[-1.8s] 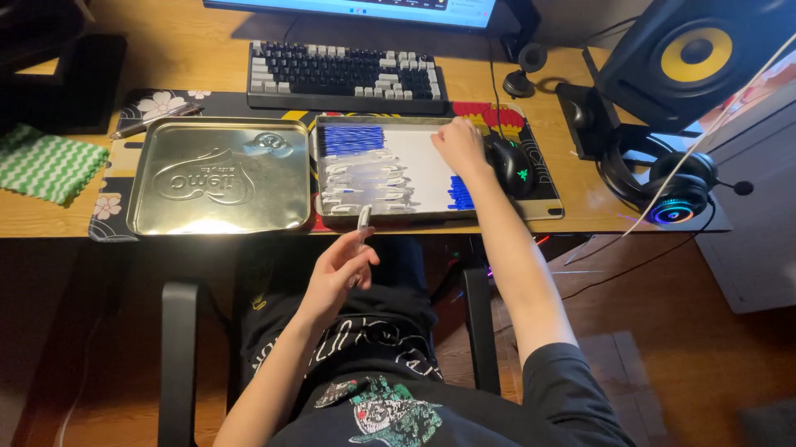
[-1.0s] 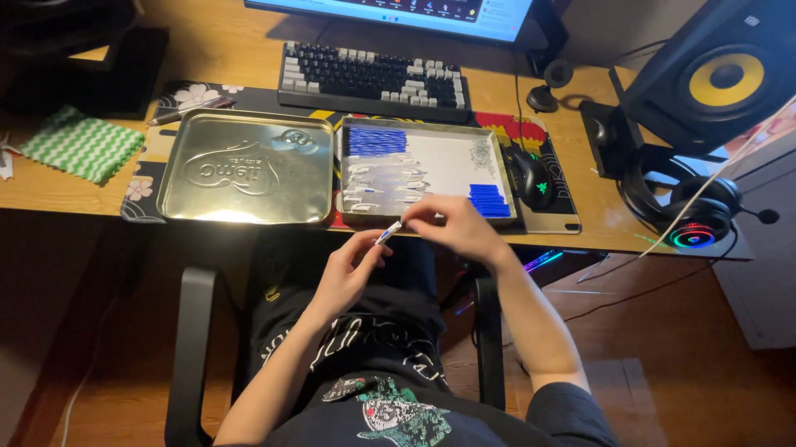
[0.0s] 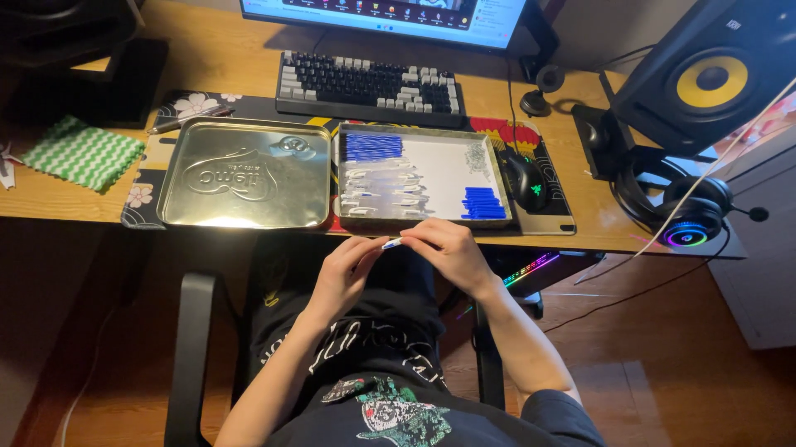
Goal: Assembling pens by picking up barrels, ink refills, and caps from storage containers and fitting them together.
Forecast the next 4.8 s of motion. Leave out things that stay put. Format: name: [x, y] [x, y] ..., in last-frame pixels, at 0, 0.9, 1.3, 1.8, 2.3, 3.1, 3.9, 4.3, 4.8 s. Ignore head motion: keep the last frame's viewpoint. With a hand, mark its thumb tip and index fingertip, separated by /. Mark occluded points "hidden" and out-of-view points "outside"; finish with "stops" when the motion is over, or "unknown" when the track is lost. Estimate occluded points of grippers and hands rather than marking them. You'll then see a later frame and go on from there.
clear pen barrel with white clip: [384, 246] [380, 243] [383, 246] [381, 245] [371, 246] [380, 269] [382, 262] stops
thin blue ink refill: hidden hidden hidden [380, 141] [456, 183] [426, 247] [409, 248] hidden hidden
left hand: [379, 253]/[391, 242] [379, 251]/[384, 240] [381, 255]/[385, 242] [378, 253]/[383, 243] [375, 251]/[378, 245] [392, 271]/[403, 256] [390, 267]/[400, 247] stops
right hand: [406, 238]/[400, 235] [422, 166]/[417, 160] [402, 151]/[401, 145] [405, 144]/[405, 140] [492, 165]/[491, 166] [463, 225]/[462, 224] [427, 243]/[425, 233] [475, 212]/[474, 206] [470, 211]/[471, 208]

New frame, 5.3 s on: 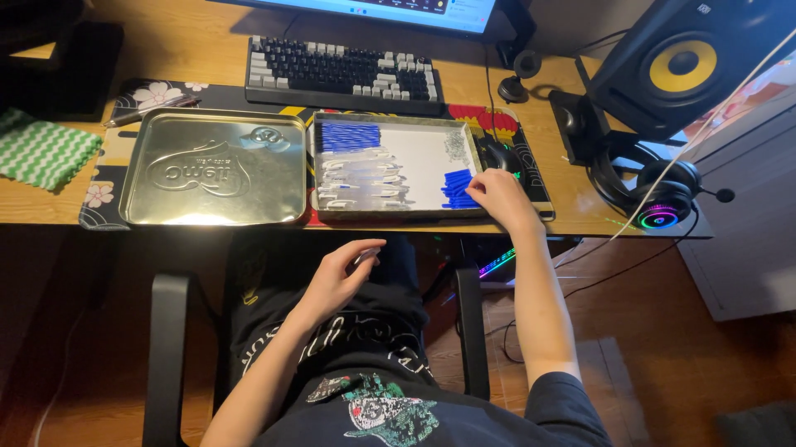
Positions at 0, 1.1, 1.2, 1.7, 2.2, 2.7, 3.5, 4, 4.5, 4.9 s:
blue pen cap: hidden hidden hidden hidden hidden hidden [413, 219] [381, 243] stops
right hand: [468, 194]/[470, 194] [478, 201]/[478, 192] [475, 199]/[476, 192] [476, 198]/[476, 197] [453, 176]/[448, 174] [451, 175]/[450, 176] [419, 209]/[420, 201] [387, 237]/[388, 227] stops

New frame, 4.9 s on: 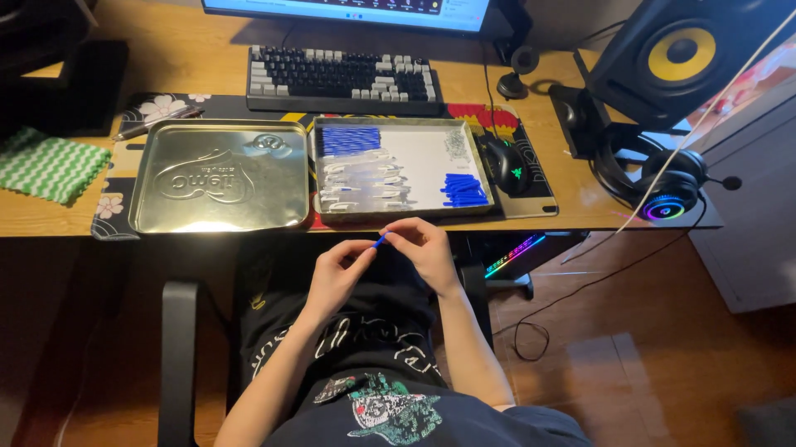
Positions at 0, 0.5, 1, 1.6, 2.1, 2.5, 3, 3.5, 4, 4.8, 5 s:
clear pen barrel with white clip: [357, 257] [355, 256] [369, 249] [362, 259] [365, 248] [361, 245] [369, 255] [367, 255] [256, 189] [193, 158] [171, 151]
blue pen cap: [381, 241] [375, 246] [395, 241] [389, 256] [385, 243] [385, 242] [396, 253] [332, 209] [279, 172] [202, 146] [178, 139]
left hand: [375, 251]/[377, 244] [374, 252]/[376, 242] [369, 254]/[375, 243] [374, 260]/[380, 255] [368, 253]/[366, 246] [364, 249]/[361, 243] [371, 255]/[372, 249] [372, 257]/[377, 251] [244, 205]/[258, 191] [199, 169]/[195, 173] [168, 167]/[169, 169]
right hand: [383, 235]/[384, 226] [376, 245]/[377, 238] [414, 228]/[394, 214] [383, 269]/[364, 219] [436, 238]/[405, 205] [451, 229]/[420, 204] [383, 265]/[373, 218] [370, 273]/[370, 215] [430, 236]/[421, 197] [430, 232]/[418, 200] [428, 231]/[415, 202]

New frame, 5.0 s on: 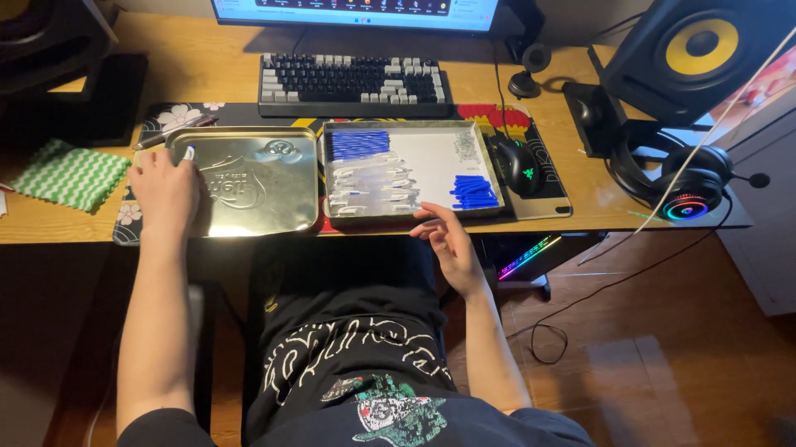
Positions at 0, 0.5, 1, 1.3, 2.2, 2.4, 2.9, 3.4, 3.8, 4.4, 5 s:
clear pen barrel with white clip: [185, 159] [169, 158] [170, 159] [170, 157] [173, 154] [171, 155] [163, 176] stops
blue pen cap: [192, 147] [172, 145] [172, 148] [171, 146] [175, 139] [173, 140] stops
clear pen barrel with white clip: hidden hidden hidden hidden hidden [367, 160] [368, 161] [380, 160] [357, 220] [335, 259] [362, 253]
left hand: [183, 174]/[184, 176] [173, 170]/[173, 171] [170, 177]/[179, 175] [171, 174]/[177, 173] [176, 166]/[179, 169] [174, 165]/[170, 164] [234, 173]/[239, 151] [273, 187]/[280, 170] [367, 233]/[364, 208] [333, 244]/[350, 260] [375, 261]/[380, 248]
right hand: [435, 236]/[422, 206] [429, 235]/[422, 204] [426, 234]/[421, 205] [437, 227]/[430, 202] [451, 187]/[446, 164] [425, 165]/[417, 155] [401, 165]/[402, 159] [414, 152]/[413, 147] [386, 196]/[384, 193] [468, 163]/[472, 172] [466, 164]/[472, 169]

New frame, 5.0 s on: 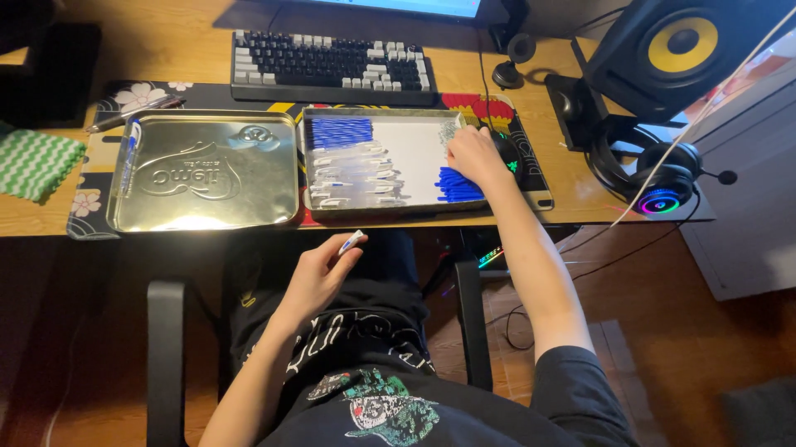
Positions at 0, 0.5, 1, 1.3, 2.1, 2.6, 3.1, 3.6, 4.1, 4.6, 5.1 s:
clear pen barrel with white clip: [347, 246] [346, 246] [360, 253] [356, 249] [353, 247] [361, 254] [353, 250] [353, 251] [326, 235] [326, 241] [327, 246]
thin blue ink refill: hidden hidden hidden hidden hidden hidden hidden [339, 128] [349, 99] [413, 155] [376, 211]
left hand: [360, 254]/[365, 241] [353, 251]/[358, 239] [368, 261]/[373, 244] [362, 256]/[367, 241] [362, 254]/[365, 238] [369, 260]/[374, 246] [362, 257]/[366, 242] [361, 257]/[366, 241] [335, 242]/[333, 214] [338, 244]/[345, 220] [346, 245]/[349, 231]
right hand: [449, 155]/[456, 160] [408, 188]/[407, 182] [376, 245]/[370, 244] [376, 241]/[372, 240] [394, 166]/[388, 165] [361, 129]/[361, 123] [354, 132]/[358, 127] [360, 128]/[362, 126] [373, 115]/[371, 111] [422, 160]/[407, 152] [395, 187]/[387, 182]

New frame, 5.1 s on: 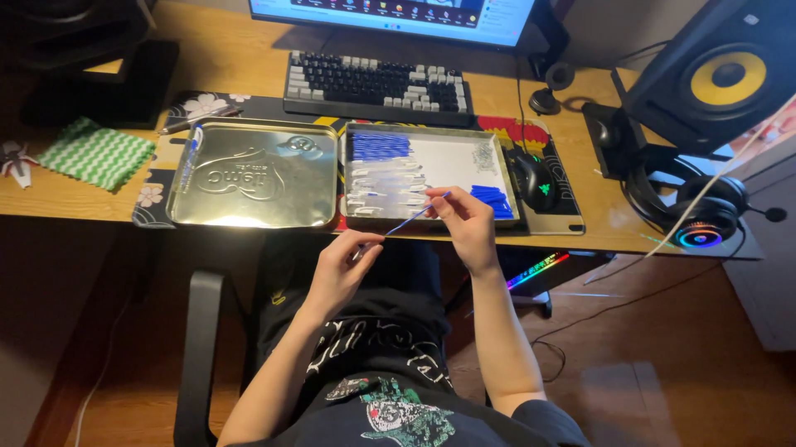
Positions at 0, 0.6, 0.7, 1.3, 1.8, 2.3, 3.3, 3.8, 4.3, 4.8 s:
clear pen barrel with white clip: [363, 248] [365, 250] [365, 250] [360, 248] [359, 248] [357, 248] [365, 247] [369, 248] [370, 257] [375, 263]
blue pen cap: hidden hidden hidden hidden hidden hidden hidden hidden [447, 176] [407, 245]
left hand: [380, 249]/[384, 236] [382, 249]/[384, 236] [382, 248]/[386, 237] [377, 247]/[381, 236] [378, 245]/[381, 236] [379, 246]/[380, 238] [383, 249]/[383, 227] [385, 250]/[387, 234] [388, 258]/[390, 245] [395, 257]/[403, 254]
right hand: [431, 197]/[424, 192] [424, 209]/[422, 201] [421, 211]/[421, 201] [429, 204]/[428, 199] [428, 206]/[427, 201] [424, 210]/[423, 205] [481, 187]/[477, 186] [475, 187]/[480, 189] [443, 179]/[443, 166] [410, 240]/[413, 230]

